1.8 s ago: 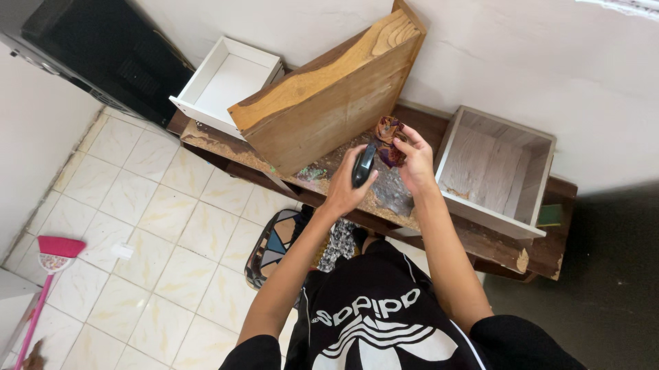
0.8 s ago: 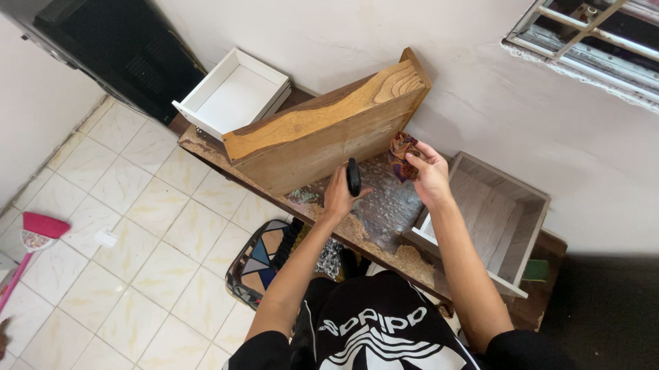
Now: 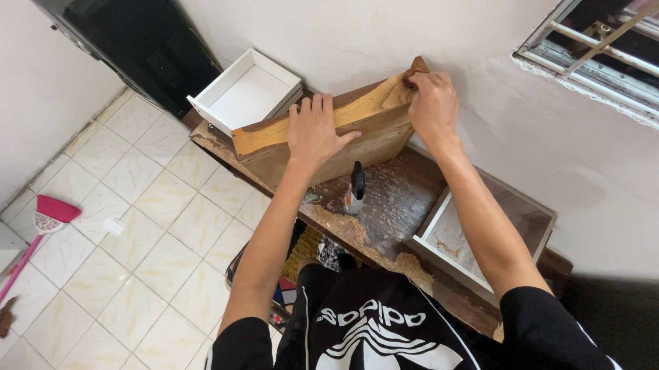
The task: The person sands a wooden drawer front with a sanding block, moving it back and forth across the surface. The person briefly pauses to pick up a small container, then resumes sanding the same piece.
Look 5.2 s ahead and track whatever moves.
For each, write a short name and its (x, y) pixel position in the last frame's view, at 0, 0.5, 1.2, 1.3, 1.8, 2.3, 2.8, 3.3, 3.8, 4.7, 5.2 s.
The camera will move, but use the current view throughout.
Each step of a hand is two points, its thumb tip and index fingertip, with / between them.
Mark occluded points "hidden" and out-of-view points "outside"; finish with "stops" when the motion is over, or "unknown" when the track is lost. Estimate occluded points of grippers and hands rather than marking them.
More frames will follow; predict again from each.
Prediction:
crumpled reddish-brown sandpaper: (411, 79) (416, 90) (414, 86) (407, 79) (411, 94) (422, 65) (412, 63) (416, 83) (368, 110) (377, 98) (331, 93)
left hand: (360, 137)/(324, 96) (357, 134)/(323, 97) (355, 134)/(324, 97) (355, 133)/(324, 96) (357, 132)/(326, 97) (357, 134)/(326, 98) (357, 133)/(326, 98) (357, 133)/(324, 98) (353, 133)/(324, 95) (335, 132)/(303, 88) (306, 144)/(267, 108)
right hand: (422, 85)/(412, 74) (430, 105)/(416, 92) (430, 97)/(418, 86) (420, 89)/(409, 79) (426, 105)/(412, 97) (435, 80)/(422, 71) (423, 72)/(410, 65) (432, 93)/(419, 84) (383, 122)/(368, 117) (394, 103)/(378, 97) (345, 100)/(329, 98)

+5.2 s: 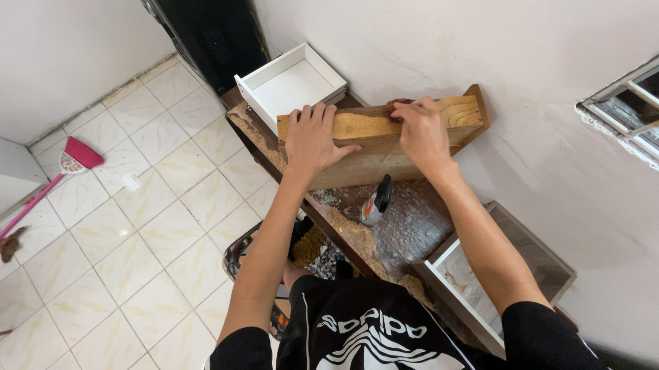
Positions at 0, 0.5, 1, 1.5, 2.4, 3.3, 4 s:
crumpled reddish-brown sandpaper: (397, 108) (423, 108) (397, 129) (380, 107) (368, 124) (383, 129) (349, 122)
left hand: (360, 152)/(329, 110) (359, 151)/(329, 108) (358, 153)/(327, 109) (358, 153)/(327, 109) (355, 153)/(327, 109) (334, 152)/(309, 105) (327, 148)/(306, 108)
right hand: (409, 118)/(394, 113) (433, 118)/(425, 107) (410, 142)/(396, 137) (392, 117)/(379, 112) (380, 134)/(369, 130) (395, 141)/(384, 137) (363, 132)/(352, 131)

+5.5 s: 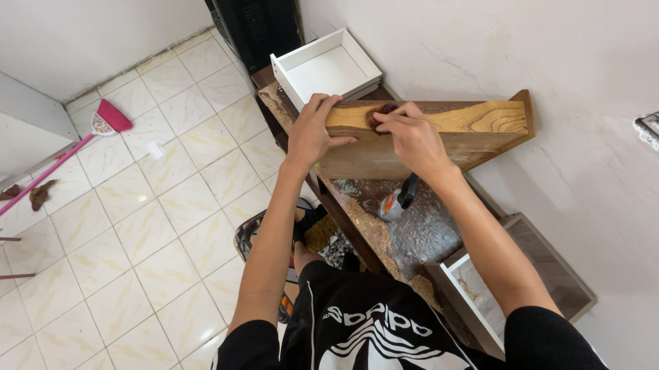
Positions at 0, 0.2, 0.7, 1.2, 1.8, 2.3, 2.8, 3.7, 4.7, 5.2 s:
crumpled reddish-brown sandpaper: (381, 116) (421, 120) (374, 106) (416, 113) (388, 128) (358, 112) (408, 112) (361, 107) (322, 111) (394, 111)
left hand: (356, 145)/(343, 100) (357, 146)/(342, 98) (351, 142)/(316, 95) (348, 142)/(313, 99) (347, 143)/(315, 102) (347, 145)/(315, 104) (347, 145)/(315, 104) (346, 144)/(315, 105) (343, 141)/(316, 104) (347, 145)/(316, 104)
right hand: (396, 129)/(384, 126) (435, 130)/(420, 123) (384, 118)/(372, 113) (430, 124)/(417, 116) (400, 144)/(386, 136) (369, 127)/(358, 120) (418, 123)/(406, 115) (370, 113)/(361, 107) (332, 123)/(323, 115) (399, 121)/(392, 116)

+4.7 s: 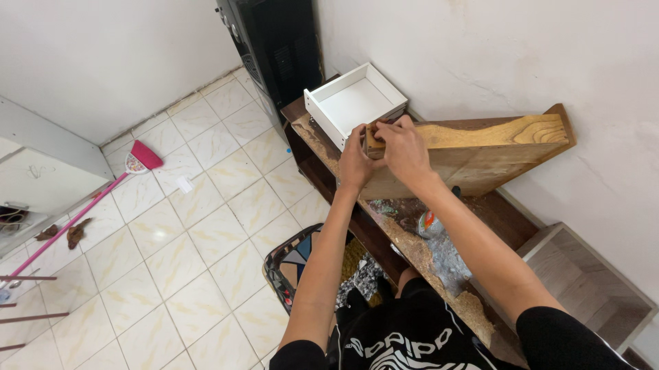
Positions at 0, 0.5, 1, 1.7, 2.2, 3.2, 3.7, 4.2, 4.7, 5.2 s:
crumpled reddish-brown sandpaper: (378, 131) (445, 127) (400, 145) (390, 131) (445, 127) (391, 127) (453, 131) (390, 141) (399, 126) (416, 139)
right hand: (388, 140)/(379, 134) (451, 136)/(444, 131) (410, 155)/(400, 152) (400, 144)/(391, 138) (453, 137)/(443, 130) (403, 134)/(394, 130) (461, 141)/(450, 131) (402, 153)/(391, 150) (409, 133)/(397, 129) (424, 146)/(413, 143)

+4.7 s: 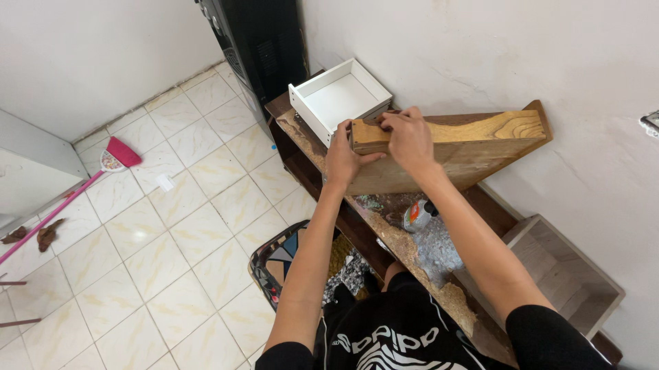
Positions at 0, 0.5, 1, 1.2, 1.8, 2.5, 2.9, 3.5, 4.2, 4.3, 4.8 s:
crumpled reddish-brown sandpaper: (386, 120) (402, 133) (359, 135) (376, 144) (367, 132) (391, 124) (395, 144) (376, 121) (419, 122) (400, 119) (402, 139)
right hand: (395, 127)/(384, 123) (411, 140)/(399, 137) (367, 143)/(358, 140) (390, 153)/(379, 151) (377, 142)/(369, 137) (400, 132)/(390, 129) (409, 154)/(396, 151) (391, 128)/(377, 123) (431, 129)/(420, 122) (412, 126)/(400, 119) (416, 144)/(402, 141)

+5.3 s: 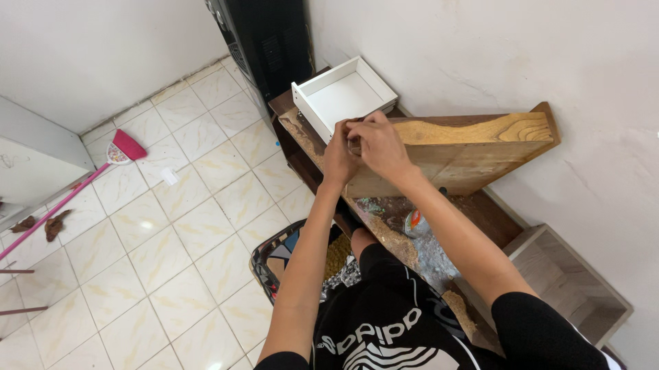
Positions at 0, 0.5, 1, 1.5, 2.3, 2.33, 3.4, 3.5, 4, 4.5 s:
crumpled reddish-brown sandpaper: (353, 136) (414, 124) (378, 144) (390, 121) (409, 122) (401, 121) (360, 138) (366, 139) (416, 119) (399, 147)
left hand: (374, 153)/(353, 123) (386, 160)/(353, 124) (382, 160)/(354, 123) (386, 160)/(354, 125) (389, 163)/(358, 125) (389, 163)/(358, 125) (381, 159)/(356, 125) (382, 158)/(357, 123) (389, 161)/(358, 123) (388, 163)/(359, 125)
right hand: (366, 137)/(353, 134) (426, 132)/(415, 128) (391, 156)/(379, 154) (401, 127)/(389, 125) (421, 130)/(408, 128) (413, 130)/(401, 128) (373, 140)/(363, 141) (379, 150)/(368, 150) (427, 129)/(416, 125) (413, 159)/(401, 158)

